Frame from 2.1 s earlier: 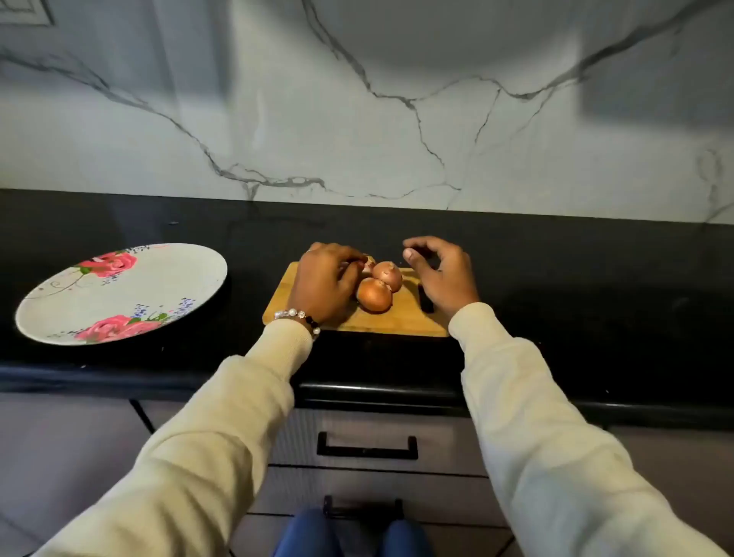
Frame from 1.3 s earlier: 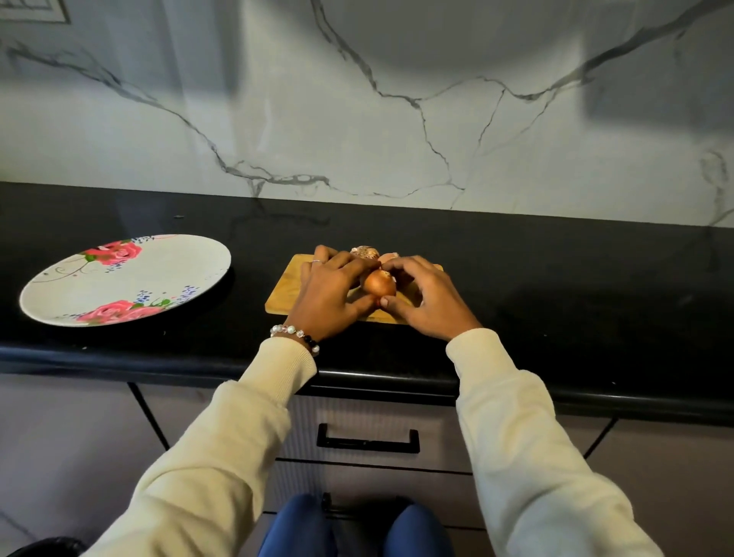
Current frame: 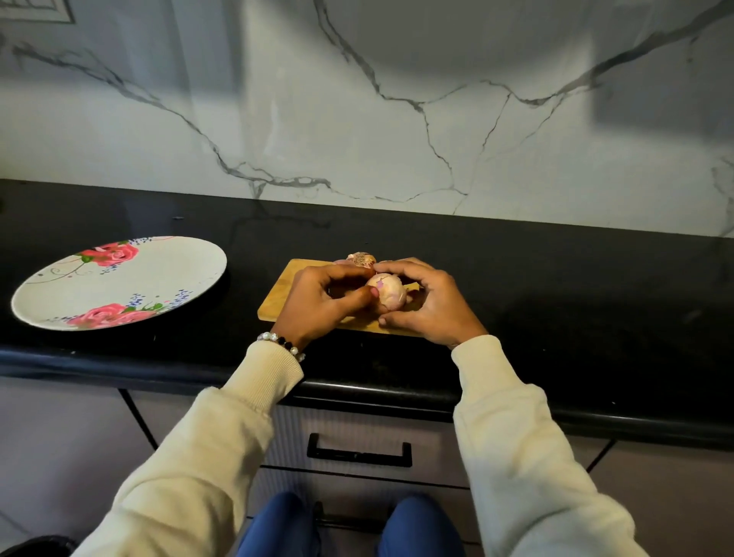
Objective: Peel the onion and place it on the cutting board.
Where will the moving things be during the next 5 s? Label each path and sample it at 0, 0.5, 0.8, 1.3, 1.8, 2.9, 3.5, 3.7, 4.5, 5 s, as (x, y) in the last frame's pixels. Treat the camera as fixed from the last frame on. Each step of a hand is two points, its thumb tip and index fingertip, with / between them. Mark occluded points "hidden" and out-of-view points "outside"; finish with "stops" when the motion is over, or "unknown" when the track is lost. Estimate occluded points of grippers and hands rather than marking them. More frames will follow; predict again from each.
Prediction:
small red onion: (387, 292) (382, 294) (380, 293) (387, 294) (393, 289) (387, 280) (392, 275) (395, 272) (405, 264) (397, 277)
left hand: (372, 290)/(376, 267) (366, 293)/(370, 269) (356, 286)/(366, 267) (383, 305)/(378, 267) (369, 292)/(367, 282) (370, 277)/(370, 258) (372, 269)/(373, 261) (377, 266)/(376, 250) (357, 269)/(366, 261) (379, 277)/(383, 256)
right hand: (379, 319)/(374, 269) (380, 321)/(371, 271) (376, 320)/(372, 270) (376, 319)/(379, 273) (372, 313)/(389, 271) (385, 302)/(393, 266) (389, 300)/(385, 258) (390, 295)/(389, 254) (396, 286)/(401, 236) (392, 301)/(384, 258)

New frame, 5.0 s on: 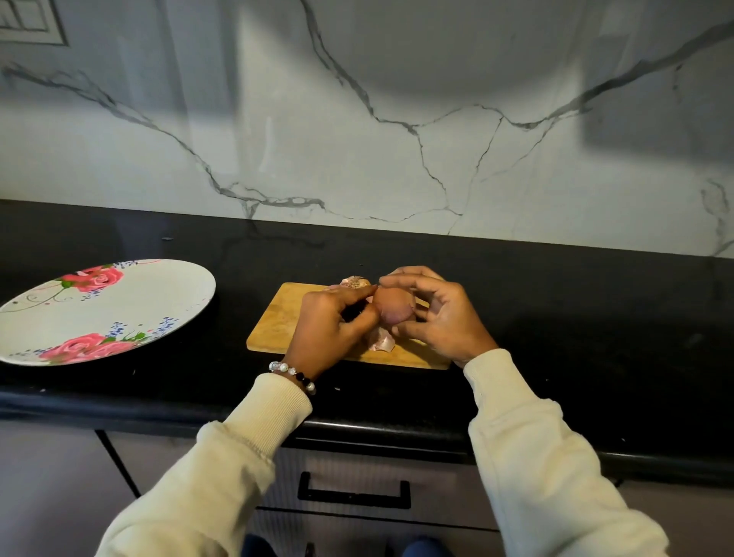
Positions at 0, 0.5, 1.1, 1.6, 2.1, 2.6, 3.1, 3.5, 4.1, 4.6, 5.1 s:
small red onion: (393, 304) (392, 307) (389, 306) (388, 306) (392, 305) (388, 307) (391, 309) (390, 310) (387, 306) (401, 291) (395, 306)
left hand: (374, 304)/(378, 283) (385, 310)/(386, 288) (377, 309)/(376, 274) (373, 311)/(372, 282) (377, 305)/(377, 279) (363, 308)/(370, 283) (373, 309)/(375, 285) (373, 309)/(374, 287) (358, 299)/(365, 287) (349, 298)/(361, 286) (379, 303)/(377, 287)
right hand: (388, 330)/(380, 285) (386, 333)/(377, 287) (389, 331)/(379, 281) (392, 331)/(379, 281) (383, 326)/(382, 277) (381, 330)/(381, 279) (383, 334)/(380, 283) (380, 334)/(377, 283) (380, 326)/(380, 280) (400, 305)/(399, 268) (388, 323)/(384, 281)

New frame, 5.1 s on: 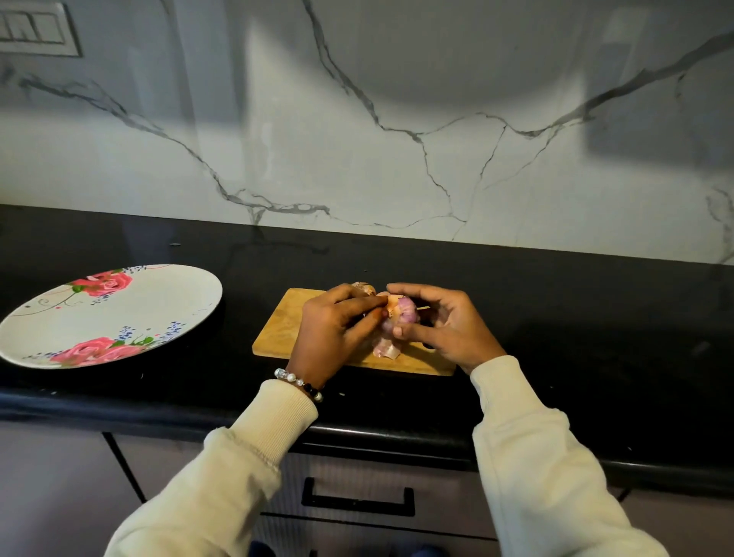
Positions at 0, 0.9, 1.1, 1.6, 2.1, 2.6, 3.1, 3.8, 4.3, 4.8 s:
small red onion: (399, 312) (397, 309) (395, 310) (414, 291) (422, 286) (410, 296) (401, 303) (408, 307) (401, 312) (421, 283)
left hand: (383, 309)/(382, 293) (377, 307)/(371, 301) (365, 293)/(361, 290) (354, 294)/(358, 291) (344, 291)/(348, 292) (364, 296)/(379, 285) (377, 311)/(386, 294) (377, 298)/(378, 281) (376, 304)/(381, 293) (366, 305)/(378, 294)
right hand: (392, 328)/(389, 287) (391, 325)/(389, 285) (391, 326)/(391, 283) (412, 299)/(408, 269) (424, 287)/(419, 270) (408, 311)/(412, 274) (394, 324)/(401, 281) (408, 327)/(405, 273) (404, 331)/(392, 288) (429, 291)/(417, 261)

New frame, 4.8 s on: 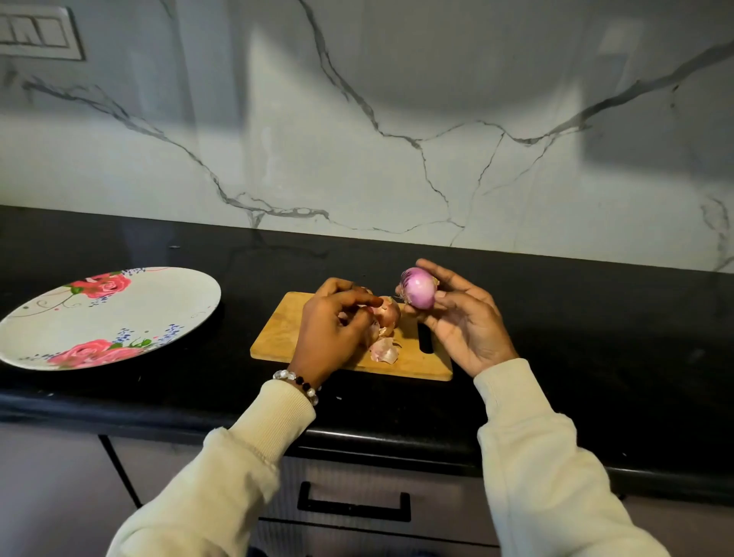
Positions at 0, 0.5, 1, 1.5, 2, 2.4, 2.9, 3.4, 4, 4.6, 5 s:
small red onion: (419, 288) (404, 303) (399, 310) (395, 311) (392, 313) (392, 311) (393, 311) (393, 309) (395, 309) (402, 306) (396, 311)
left hand: (364, 309)/(376, 298) (376, 300)/(379, 283) (380, 312)/(382, 294) (375, 311)/(377, 297) (378, 311)/(375, 306) (368, 304)/(370, 297) (372, 302)/(374, 297) (367, 298)/(372, 298) (364, 298)/(373, 302) (366, 295)/(367, 285) (374, 310)/(376, 296)
right hand: (426, 296)/(415, 266) (400, 324)/(402, 282) (390, 331)/(396, 287) (388, 335)/(398, 292) (384, 338)/(397, 297) (385, 336)/(398, 295) (386, 337)/(398, 296) (386, 334)/(395, 290) (389, 334)/(390, 288) (394, 330)/(396, 284) (391, 336)/(389, 291)

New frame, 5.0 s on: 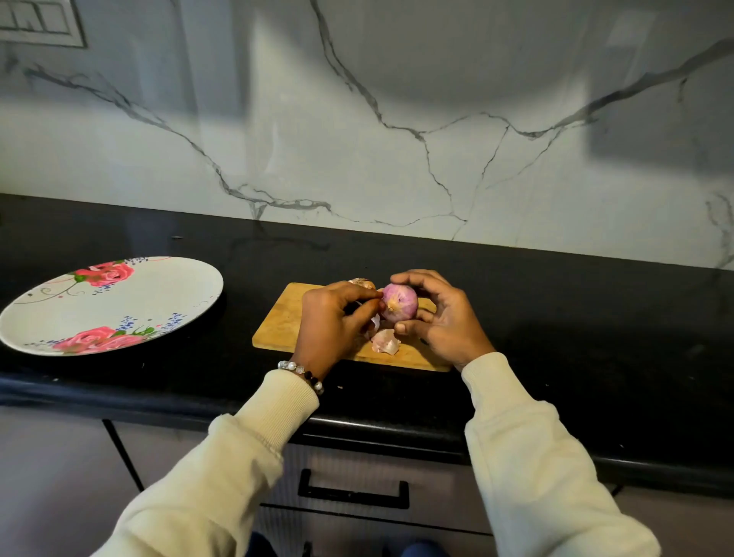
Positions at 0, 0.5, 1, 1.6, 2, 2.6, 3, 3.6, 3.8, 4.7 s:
small red onion: (398, 302) (403, 295) (403, 294) (400, 307) (398, 308) (401, 300) (427, 279) (407, 293) (404, 295) (399, 306)
left hand: (376, 301)/(377, 288) (356, 287)/(364, 285) (378, 299)/(381, 284) (387, 306)/(383, 298) (387, 307)/(377, 305) (387, 301)/(375, 299) (378, 301)/(373, 300) (371, 295)/(379, 282) (379, 296)/(385, 284) (385, 309)/(384, 311)
right hand: (392, 328)/(390, 283) (400, 320)/(401, 273) (398, 317)/(402, 273) (392, 329)/(392, 283) (389, 330)/(389, 285) (391, 316)/(393, 279) (419, 288)/(428, 265) (400, 307)/(407, 273) (395, 313)/(401, 276) (384, 331)/(400, 286)

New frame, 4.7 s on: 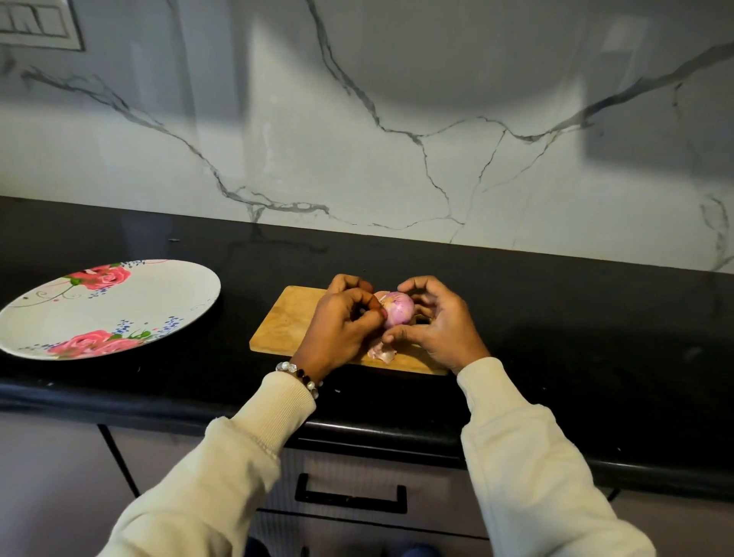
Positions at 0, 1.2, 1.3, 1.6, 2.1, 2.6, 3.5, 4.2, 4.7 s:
small red onion: (397, 309) (395, 305) (395, 305) (396, 303) (397, 303) (396, 299) (419, 281) (399, 298) (391, 304)
left hand: (382, 312)/(381, 314) (381, 304)/(378, 306) (381, 305)/(379, 307) (379, 306)/(380, 307) (377, 307)/(379, 291) (386, 306)/(374, 306) (374, 308)/(381, 293) (375, 299)/(382, 283) (378, 309)/(381, 288)
right hand: (382, 334)/(398, 289) (385, 326)/(393, 288) (386, 324)/(394, 288) (386, 320)/(394, 287) (386, 325)/(397, 286) (388, 317)/(398, 282) (419, 289)/(426, 264) (393, 320)/(402, 279) (386, 328)/(392, 287)

